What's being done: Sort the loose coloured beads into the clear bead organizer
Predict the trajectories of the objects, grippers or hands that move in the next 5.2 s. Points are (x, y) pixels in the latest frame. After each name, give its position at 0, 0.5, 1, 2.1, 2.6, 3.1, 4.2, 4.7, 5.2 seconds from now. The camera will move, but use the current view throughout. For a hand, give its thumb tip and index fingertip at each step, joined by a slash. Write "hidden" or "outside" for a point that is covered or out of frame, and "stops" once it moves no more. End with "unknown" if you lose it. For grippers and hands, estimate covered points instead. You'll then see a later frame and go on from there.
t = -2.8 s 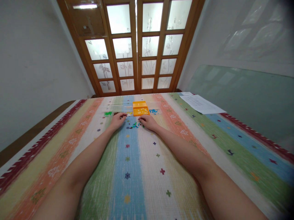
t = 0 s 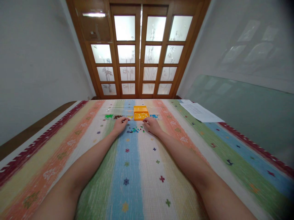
left hand: (128, 120)/(130, 121) (118, 116)/(119, 114) (126, 123)/(128, 122) (122, 118)/(121, 117) (120, 117)/(121, 116) (124, 119)/(126, 120) (123, 117)/(124, 120) (121, 115)/(123, 117) (105, 113)/(108, 114)

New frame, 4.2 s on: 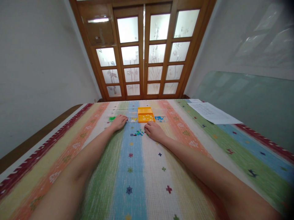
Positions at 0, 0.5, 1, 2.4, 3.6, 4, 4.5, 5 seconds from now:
left hand: (127, 119)/(128, 122) (125, 117)/(127, 119) (109, 116)/(112, 117) (137, 131)/(138, 131) (121, 119)/(122, 119) (127, 122)/(128, 123) (134, 130)/(135, 131) (134, 131)/(135, 131)
right hand: (145, 129)/(146, 131) (145, 129)/(146, 131) (145, 129)/(146, 131) (145, 129)/(146, 131) (144, 133)/(143, 133) (144, 132)/(144, 133) (163, 116)/(162, 117) (162, 117)/(160, 117)

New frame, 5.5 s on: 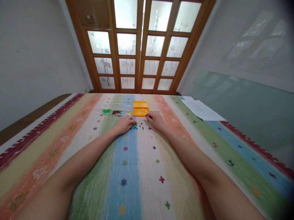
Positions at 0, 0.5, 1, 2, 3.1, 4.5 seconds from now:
left hand: (134, 124)/(137, 124) (133, 124)/(132, 125) (133, 124)/(133, 125) (102, 109)/(102, 109) (128, 129)/(129, 129) (115, 111)/(115, 112)
right hand: (147, 117)/(145, 117) (144, 119)/(143, 120) (143, 120)/(142, 121) (143, 120)/(142, 122) (142, 124)/(141, 125) (142, 124)/(141, 125)

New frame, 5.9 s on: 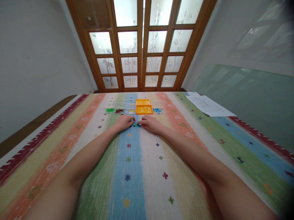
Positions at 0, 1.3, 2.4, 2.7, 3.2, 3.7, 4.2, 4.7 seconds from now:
left hand: (134, 122)/(135, 122) (136, 124)/(137, 124) (106, 110)/(106, 109) (118, 111)/(119, 110) (140, 123)/(141, 122) (134, 116)/(134, 116) (106, 109)/(106, 109) (128, 114)/(129, 114)
right hand: (142, 125)/(138, 125) (153, 110)/(153, 111) (155, 112)/(154, 113) (152, 114)/(151, 115) (149, 116)/(148, 117) (145, 121)/(144, 122) (143, 124)/(142, 125) (147, 119)/(145, 120)

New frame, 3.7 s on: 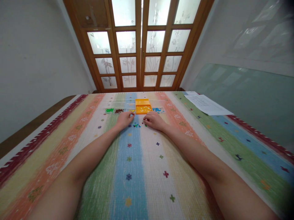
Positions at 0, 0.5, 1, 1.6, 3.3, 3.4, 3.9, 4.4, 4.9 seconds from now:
left hand: (133, 116)/(134, 115) (105, 109)/(105, 109) (128, 114)/(129, 113) (141, 124)/(142, 123) (115, 108)/(115, 109) (117, 109)/(117, 109) (141, 123)/(143, 121) (143, 123)/(143, 123) (144, 124)/(144, 123)
right hand: (144, 121)/(144, 122) (143, 124)/(142, 125) (146, 119)/(145, 120) (146, 119)/(144, 120) (146, 120)/(144, 121) (146, 120)/(144, 121) (148, 116)/(146, 117) stops

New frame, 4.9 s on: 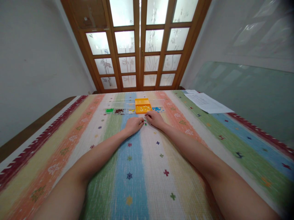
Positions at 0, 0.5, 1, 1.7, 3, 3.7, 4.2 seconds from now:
left hand: (144, 123)/(143, 123) (117, 108)/(117, 108) (132, 114)/(132, 113) (143, 126)/(145, 126) (118, 110)/(118, 109) (145, 125)/(146, 124) (146, 127)/(147, 127)

